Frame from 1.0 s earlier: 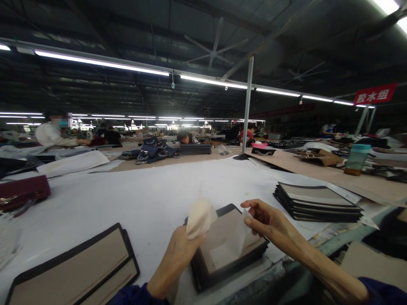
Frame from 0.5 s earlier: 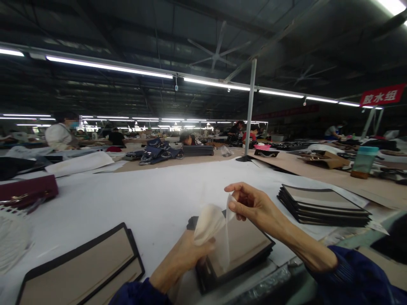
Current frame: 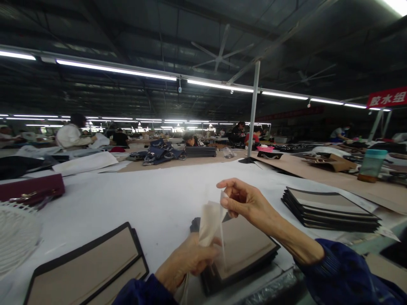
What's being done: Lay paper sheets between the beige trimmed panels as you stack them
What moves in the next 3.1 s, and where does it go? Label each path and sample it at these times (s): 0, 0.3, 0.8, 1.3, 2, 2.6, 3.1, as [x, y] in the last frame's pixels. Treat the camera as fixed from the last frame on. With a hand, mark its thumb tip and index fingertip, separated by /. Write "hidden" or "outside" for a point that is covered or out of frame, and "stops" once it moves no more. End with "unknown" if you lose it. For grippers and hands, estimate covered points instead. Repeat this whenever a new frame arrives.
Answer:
bundle of translucent paper strips: [209, 225] [207, 223] [207, 223] [218, 234] [224, 241] stops
translucent paper sheet: [222, 229] [222, 226] [233, 226] [245, 250] [245, 253] stops
left hand: [218, 252]/[221, 247] [218, 249]/[216, 247] [216, 245]/[207, 251] [220, 259]/[212, 259] [217, 261]/[212, 262] [217, 259]/[215, 261] [217, 258]/[218, 257]
right hand: [220, 198]/[219, 188] [224, 193]/[222, 183] [249, 199]/[247, 192] [264, 228]/[263, 221] [264, 233]/[262, 223] [266, 237]/[264, 226] [270, 239]/[267, 226]

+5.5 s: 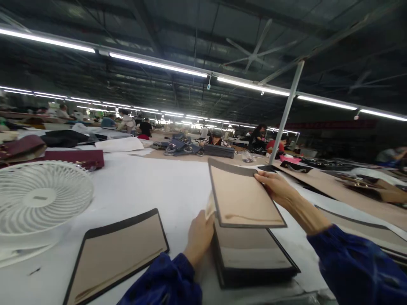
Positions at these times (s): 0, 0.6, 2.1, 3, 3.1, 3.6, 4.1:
bundle of translucent paper strips: hidden [212, 202] [212, 204] [237, 235] [239, 236] [240, 240] [241, 243]
translucent paper sheet: hidden hidden [239, 212] [263, 255] [263, 255] [264, 260] [263, 261]
beige panel with black trim: [244, 196] [254, 246] stops
right hand: [251, 176]/[255, 176] [264, 211]/[264, 208] [257, 203]/[261, 208] [283, 244]/[282, 240] [283, 245]/[282, 241] [285, 250]/[283, 243] [289, 258]/[284, 249]

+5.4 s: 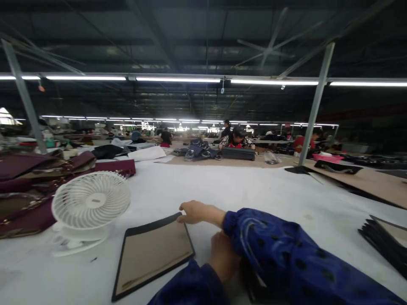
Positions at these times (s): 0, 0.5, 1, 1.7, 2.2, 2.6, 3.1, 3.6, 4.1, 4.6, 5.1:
bundle of translucent paper strips: hidden hidden [228, 208] [243, 218] [242, 213] [244, 214] [246, 213] [248, 218] [239, 213] [259, 228] [260, 227]
translucent paper sheet: hidden hidden hidden hidden hidden hidden hidden [265, 217] [272, 222] [292, 252] [295, 255]
beige panel with black trim: [154, 252] [165, 228] [298, 233] [290, 258] [291, 261] [296, 264] [299, 261] stops
right hand: [178, 222]/[180, 216] [185, 189]/[187, 195] [300, 205]/[307, 210] [299, 225]/[299, 225] [295, 225]/[288, 217] [305, 234]/[299, 228] [298, 221]/[294, 221] [261, 213]/[267, 219] [300, 214]/[313, 231] [316, 231]/[314, 239] [329, 232]/[324, 239]

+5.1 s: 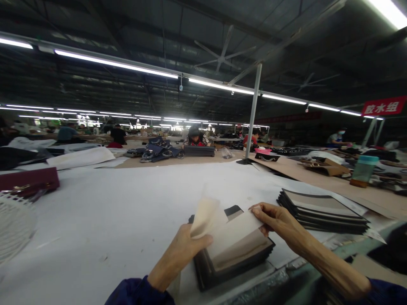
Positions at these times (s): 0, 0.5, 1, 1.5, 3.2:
bundle of translucent paper strips: [206, 219] [219, 234] [219, 239] [218, 237] [194, 219]
translucent paper sheet: [233, 234] [240, 247] [240, 248] [240, 250] [234, 252]
left hand: [211, 237]/[211, 242] [215, 254]/[210, 253] [216, 256]/[211, 257] [216, 255]/[214, 256] [197, 224]/[188, 229]
right hand: [252, 209]/[251, 215] [258, 225]/[256, 223] [259, 226]/[257, 222] [259, 229]/[256, 224] unknown

